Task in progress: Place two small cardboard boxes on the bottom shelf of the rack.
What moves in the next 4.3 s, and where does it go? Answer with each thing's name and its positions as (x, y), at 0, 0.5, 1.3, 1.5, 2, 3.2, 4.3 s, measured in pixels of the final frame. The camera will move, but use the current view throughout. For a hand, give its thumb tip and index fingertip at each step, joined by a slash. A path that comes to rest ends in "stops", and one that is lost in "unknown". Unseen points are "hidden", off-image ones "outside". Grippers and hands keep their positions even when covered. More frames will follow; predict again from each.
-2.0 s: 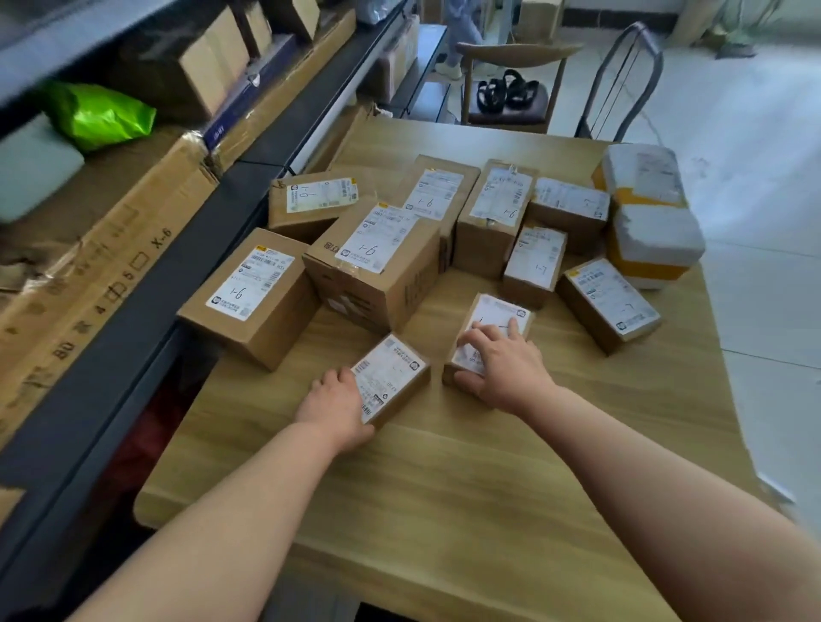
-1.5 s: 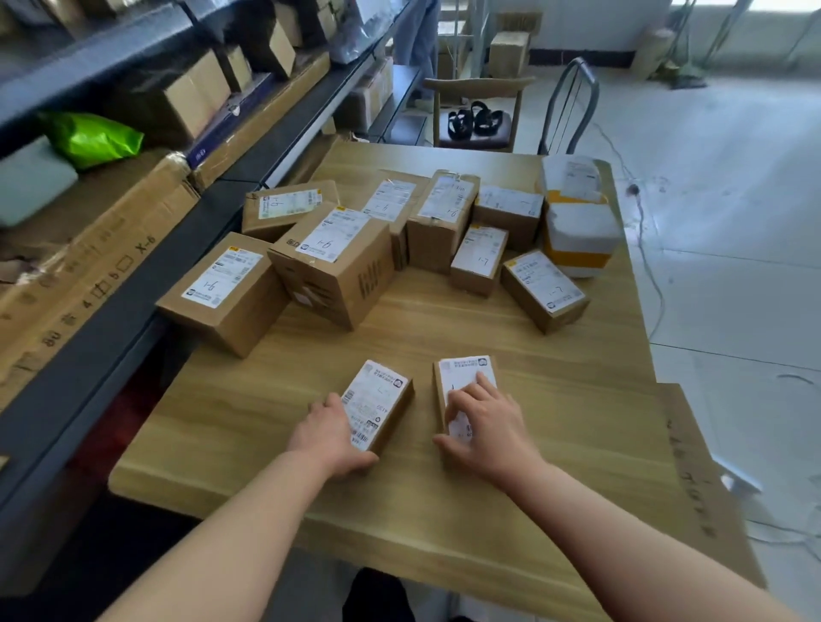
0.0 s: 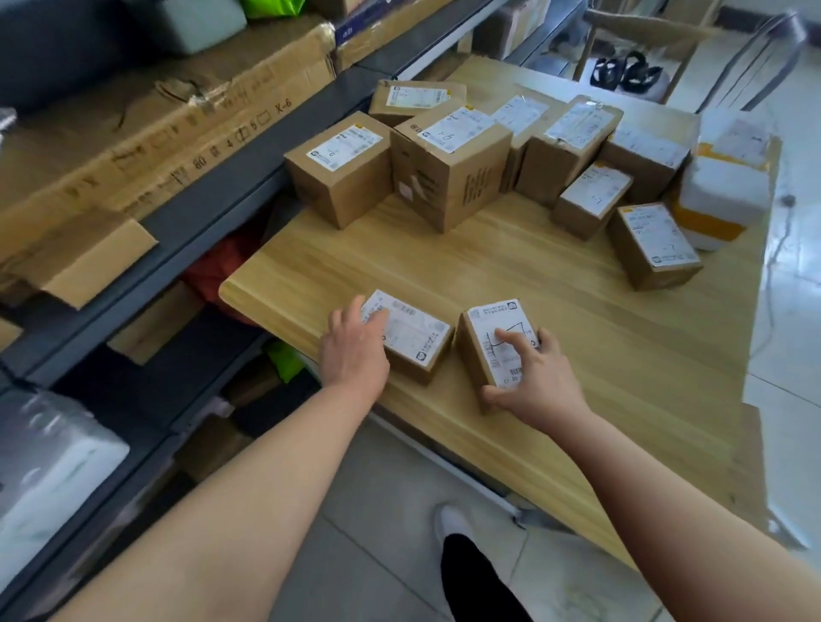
small cardboard box with white label: (405, 335) (398, 321) (386, 307) (384, 311) (136, 469) hidden hidden
small cardboard box with large pen marks on label: (496, 349) (463, 303) (455, 291) (457, 292) (239, 406) hidden hidden
left hand: (369, 342)/(382, 304) (416, 338)/(376, 311) (420, 344)/(369, 298) (407, 354)/(331, 318) (216, 494)/(136, 470) unknown
right hand: (484, 391)/(498, 330) (451, 347)/(457, 290) (446, 349)/(444, 284) (445, 352)/(448, 290) (272, 453)/(251, 368) unknown

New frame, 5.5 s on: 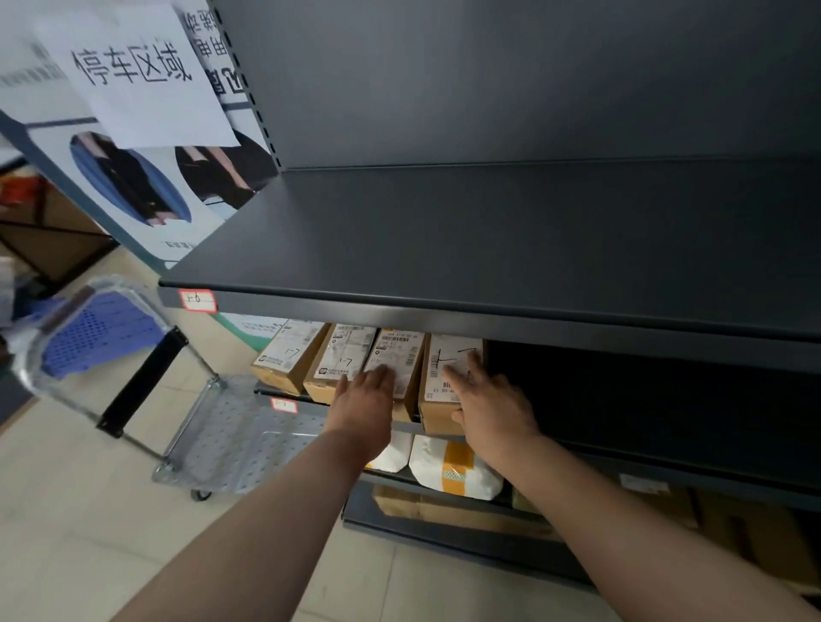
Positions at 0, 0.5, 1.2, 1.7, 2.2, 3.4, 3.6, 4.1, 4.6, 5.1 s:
small cardboard box with white label: (395, 369) (382, 373) (350, 401) hidden hidden hidden hidden hidden hidden hidden
small cardboard box with large pen marks on label: (452, 380) (436, 387) (412, 411) hidden hidden hidden hidden hidden hidden hidden
left hand: (382, 409)/(391, 357) (376, 421)/(386, 359) (462, 620)/(498, 556) unknown
right hand: (455, 404)/(443, 357) (456, 434)/(470, 367) outside unknown

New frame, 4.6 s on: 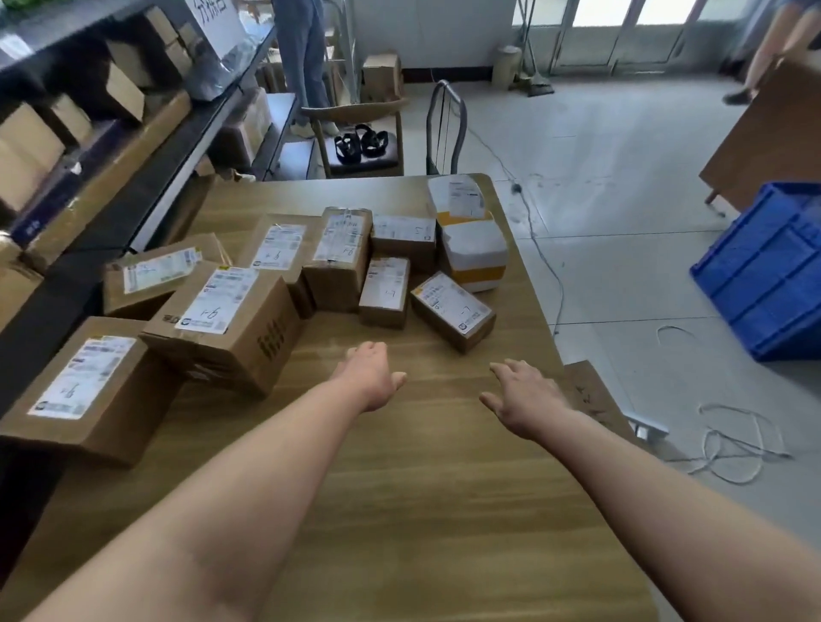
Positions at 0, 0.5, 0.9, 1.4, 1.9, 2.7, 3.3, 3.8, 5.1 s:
small narrow cardboard box marked 1-7: (385, 290) (385, 290) (384, 285) (382, 289) (383, 359) (376, 419) (381, 566) outside hidden
small cardboard box with yellow-cornered label: (452, 310) (452, 310) (467, 327) (474, 337) (465, 375) (461, 421) (450, 483) outside hidden
left hand: (404, 371)/(380, 344) (390, 344)/(370, 320) (410, 315)/(392, 285) (401, 317)/(391, 302) (396, 401)/(384, 379) (395, 471)/(368, 417) outside/(367, 572) outside unknown
right hand: (480, 389)/(493, 359) (448, 327)/(453, 284) (468, 359)/(469, 317) (473, 369)/(475, 327) (464, 415)/(466, 368) (456, 469)/(460, 411) (481, 532)/(445, 467) outside unknown

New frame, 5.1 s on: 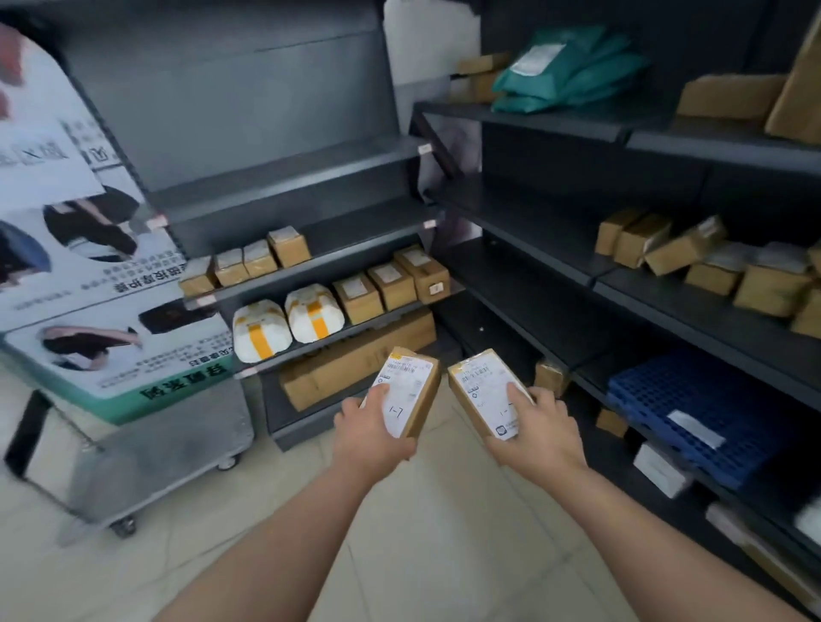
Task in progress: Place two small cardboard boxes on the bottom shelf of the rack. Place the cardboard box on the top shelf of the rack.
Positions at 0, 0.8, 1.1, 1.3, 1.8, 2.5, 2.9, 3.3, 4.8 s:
small narrow cardboard box marked 1-7: (402, 394) (346, 300) (323, 259) (321, 249) (328, 223) (319, 223) (317, 225) (313, 224) hidden
small cardboard box with yellow-cornered label: (489, 396) (408, 278) (376, 239) (366, 236) (358, 213) (345, 214) (342, 215) (339, 215) hidden
left hand: (415, 442)/(385, 382) (361, 329)/(329, 304) (336, 285)/(308, 262) (333, 272)/(307, 253) (341, 239)/(318, 230) (323, 238)/(321, 220) (324, 243)/(320, 223) (340, 239)/(342, 222) outside
right hand: (487, 434)/(510, 379) (410, 305)/(420, 272) (378, 264)/(391, 235) (369, 259)/(381, 233) (357, 232)/(365, 215) (352, 237)/(339, 221) (350, 237)/(337, 218) (370, 242)/(367, 225) outside

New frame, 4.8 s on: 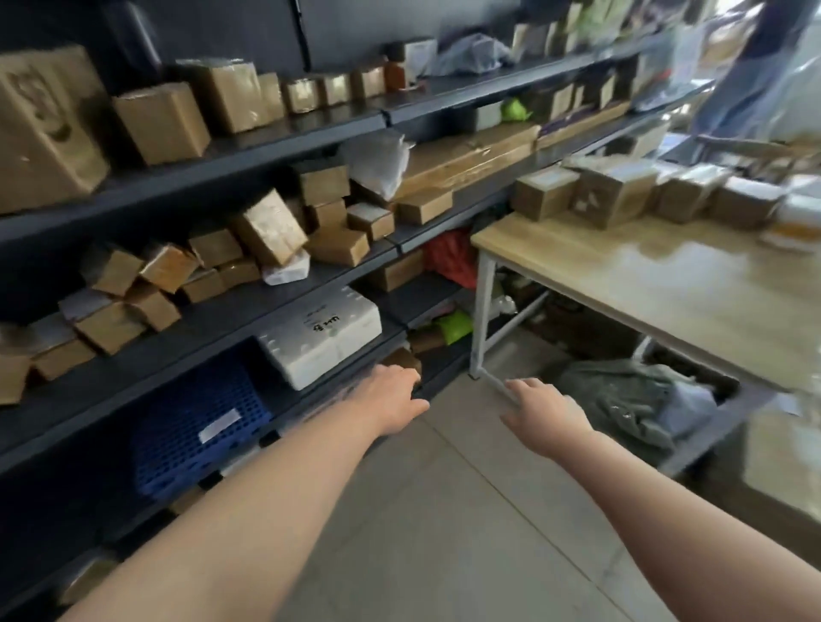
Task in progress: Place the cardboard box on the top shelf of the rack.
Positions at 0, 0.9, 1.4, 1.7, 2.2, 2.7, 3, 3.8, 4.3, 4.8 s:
medium cardboard box marked 1-6: (545, 191) (545, 191) (545, 191) (545, 191) (551, 188) (548, 196) (550, 205) (553, 232) stops
left hand: (428, 399)/(418, 378) (624, 263)/(618, 251) (606, 220)/(598, 208) (597, 205)/(591, 194) (541, 179)/(537, 173) (539, 191)/(531, 178) (545, 200)/(534, 189) (548, 220)/(536, 201) (545, 226)/(543, 207) (542, 224)/(530, 206)
right hand: (500, 412)/(504, 380) (682, 294)/(696, 282) (664, 237)/(675, 229) (638, 208)/(646, 201) (567, 190)/(572, 185) (554, 191)/(557, 189) (564, 202)/(563, 200) (579, 219)/(577, 216) (570, 227)/(574, 212) (570, 224)/(580, 210)

